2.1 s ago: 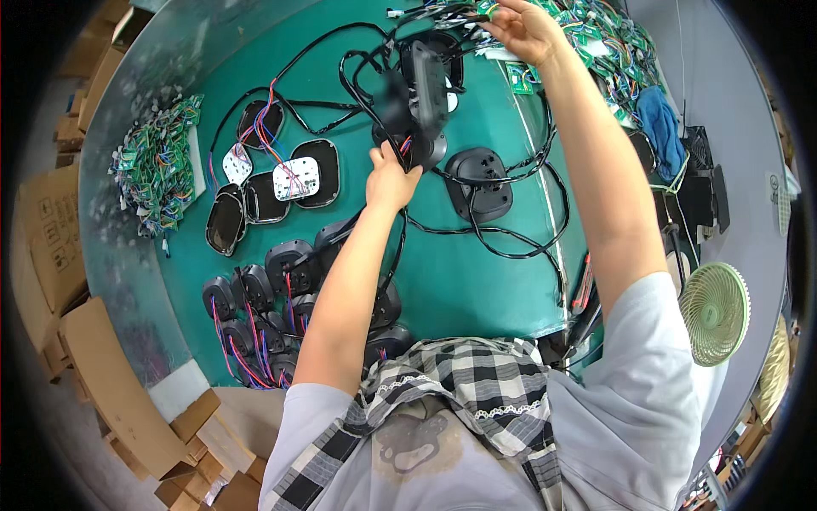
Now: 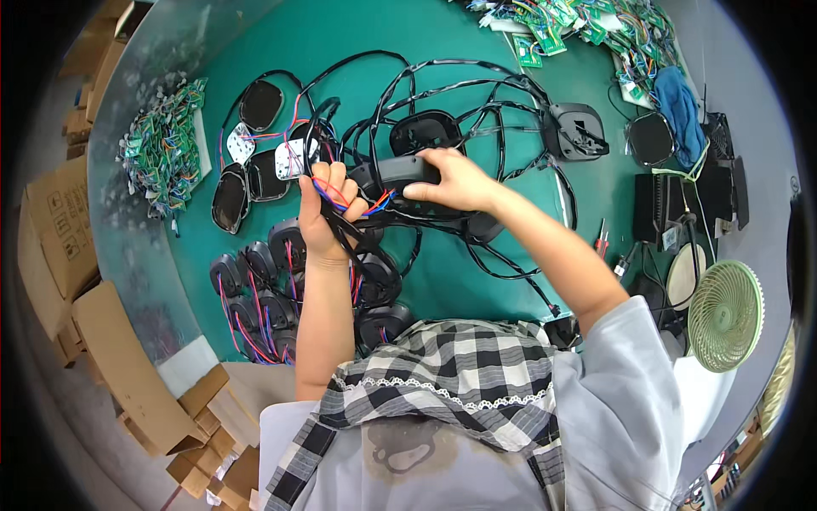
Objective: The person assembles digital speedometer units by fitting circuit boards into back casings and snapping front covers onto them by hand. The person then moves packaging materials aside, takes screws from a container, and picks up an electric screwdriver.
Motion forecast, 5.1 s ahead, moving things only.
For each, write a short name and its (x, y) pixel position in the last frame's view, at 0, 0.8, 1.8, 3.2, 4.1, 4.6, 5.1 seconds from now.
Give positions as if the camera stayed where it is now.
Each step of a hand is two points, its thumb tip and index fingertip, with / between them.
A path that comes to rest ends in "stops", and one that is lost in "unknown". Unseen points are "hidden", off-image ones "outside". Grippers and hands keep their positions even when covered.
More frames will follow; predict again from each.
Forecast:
black back casing with cable: (393, 176) (462, 159) (436, 193) (385, 307) (577, 395) (578, 298) (581, 322)
speedometer display circuit board: hidden hidden (397, 259) (421, 283) hidden hidden hidden
assembled black speedometer unit: (384, 326) (384, 326) (384, 326) (384, 326) (384, 326) (384, 326) (411, 319)
black back casing with cable: (425, 135) (425, 135) (425, 135) (425, 135) (425, 135) (456, 103) (441, 150)
black back casing with cable: (476, 222) (476, 222) (476, 222) (476, 222) (476, 222) (480, 142) (452, 181)
left hand: (297, 176)/(317, 194) (432, 157)/(435, 158) (397, 178)/(418, 164) (337, 447)/(344, 446) (458, 265)/(470, 228) (444, 154)/(472, 125) (422, 311)/(406, 295)
right hand: (412, 186)/(420, 164) (438, 164)/(458, 155) (425, 301)/(437, 277) (423, 289)/(407, 195) (582, 345)/(561, 315) (605, 281)/(594, 228) (576, 288)/(541, 278)

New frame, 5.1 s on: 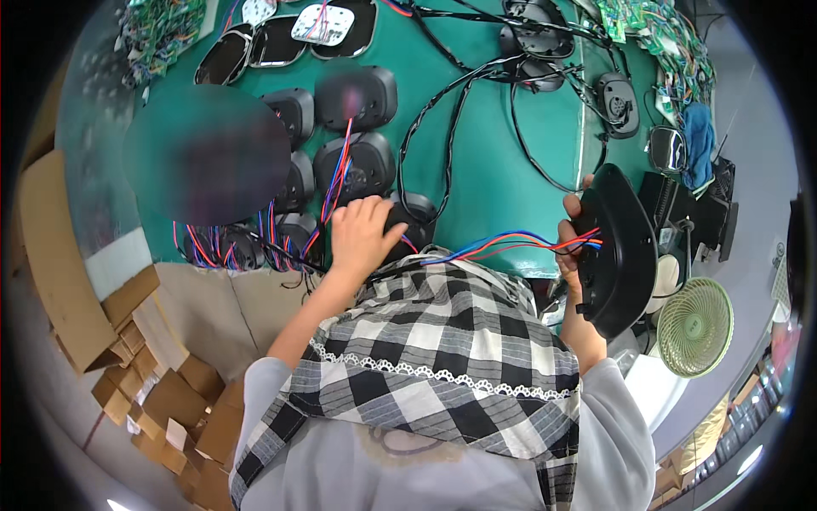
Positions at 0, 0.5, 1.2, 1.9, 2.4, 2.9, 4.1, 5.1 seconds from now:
black back casing with cable: (615, 252) (538, 206) (596, 307) (448, 161) (443, 157) (455, 163) (457, 173) (457, 173)
speedometer display circuit board: hidden (569, 207) (532, 198) (490, 189) (496, 221) (474, 178) (463, 173) (462, 183)
assembled black speedometer unit: (406, 224) (374, 224) (365, 223) (362, 243) stops
left hand: (402, 227)/(389, 205) (365, 254)/(379, 209) (385, 221)/(371, 220) (405, 167)/(410, 146) (404, 169)/(402, 133) (395, 177)/(420, 144) (438, 171)/(416, 137) (382, 163)/(413, 141)
right hand: (617, 215)/(577, 201) (584, 203)/(570, 168) (580, 246)/(557, 204) (500, 198)/(529, 171) (511, 222)/(523, 201) (505, 182)/(509, 174) (476, 217)/(499, 123) (476, 223)/(500, 140)

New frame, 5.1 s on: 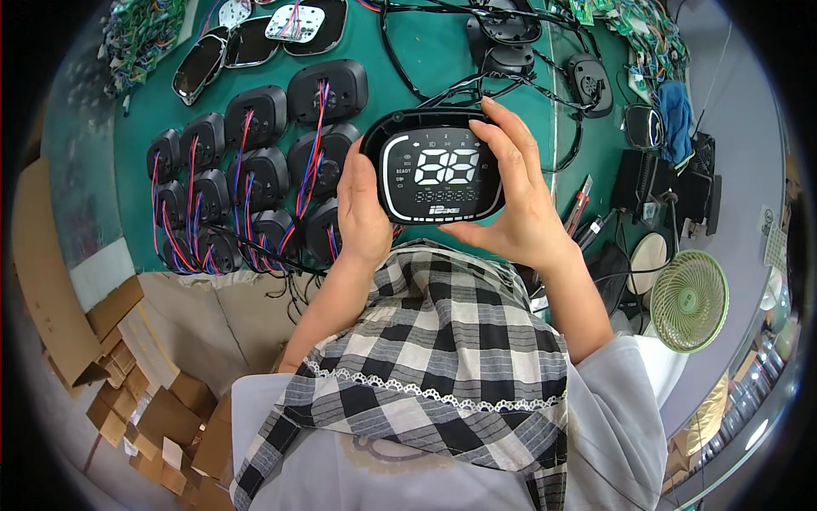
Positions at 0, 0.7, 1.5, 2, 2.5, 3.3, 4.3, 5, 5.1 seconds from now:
black back casing with cable: (434, 164) (440, 162) (432, 151) (431, 153) (448, 174) (495, 204) (446, 149) (426, 161) (427, 160)
speedometer display circuit board: (440, 174) (440, 165) (432, 154) (431, 155) (449, 177) (506, 208) (446, 142) hidden hidden
chrome-rimmed dark front cover: (319, 26) (319, 26) (319, 26) (319, 26) (319, 26) outside (412, 153) (422, 181) (424, 177)
left hand: (355, 155)/(389, 133) (411, 114)/(396, 104) (435, 121)/(411, 98) (443, 94)/(421, 98) (427, 110)/(422, 103) (308, 25)/(298, 21) (362, 146)/(338, 110) (392, 143)/(379, 115) (391, 139)/(374, 111)
right hand: (458, 216)/(478, 123) (466, 167)/(460, 138) (458, 158)/(457, 126) (445, 172)/(449, 124) (469, 185)/(470, 140) (534, 215)/(514, 174) (479, 156)/(478, 111) (461, 171)/(458, 120) (464, 172)/(460, 122)

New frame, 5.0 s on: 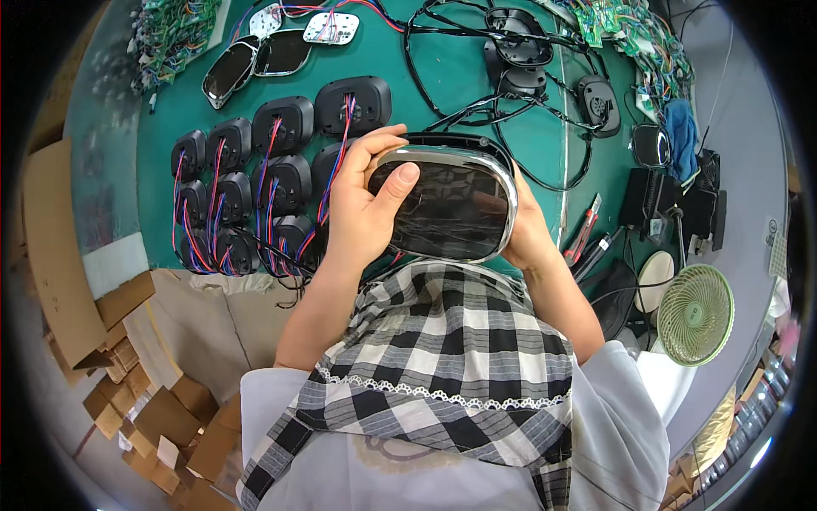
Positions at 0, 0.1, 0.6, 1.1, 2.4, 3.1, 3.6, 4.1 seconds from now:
black back casing with cable: (444, 185) (446, 185) (446, 197) (447, 211) (600, 70) (529, 199) (521, 228) (546, 204)
left hand: (416, 167)/(405, 142) (415, 164)/(401, 138) (421, 170)/(403, 138) (405, 184)/(408, 166) (345, 359)/(340, 360) (349, 389)/(340, 384) (355, 439)/(352, 440) (430, 235)/(431, 223)
right hand: (475, 195)/(474, 150) (478, 197)/(476, 152) (490, 214)/(474, 161) (511, 202)/(504, 172) (646, 83)/(621, 65) (551, 220)/(532, 166) (542, 238)/(513, 198) (556, 211)/(530, 179)

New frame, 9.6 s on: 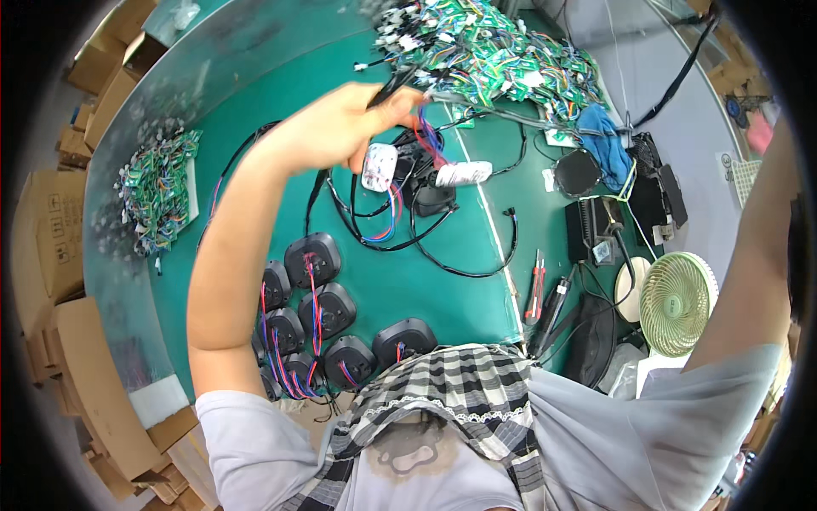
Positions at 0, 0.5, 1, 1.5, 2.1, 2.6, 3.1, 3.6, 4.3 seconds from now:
black back casing with cable: hidden (578, 65) (445, 77) (432, 105) (475, 155) (400, 147) (371, 161) (370, 179) (401, 202)
speedometer display circuit board: (463, 172) (472, 210) (472, 210) (472, 210) (468, 201) (459, 194) (439, 215) (429, 226) (430, 227)
left hand: (417, 95)/(415, 110) (42, 173)/(40, 179) (190, 82)/(189, 54) (309, 74)/(314, 67) (143, 131)/(142, 140) (384, 150)/(382, 147) (351, 169)/(356, 160) (334, 197)/(347, 178) (322, 196)/(345, 171)

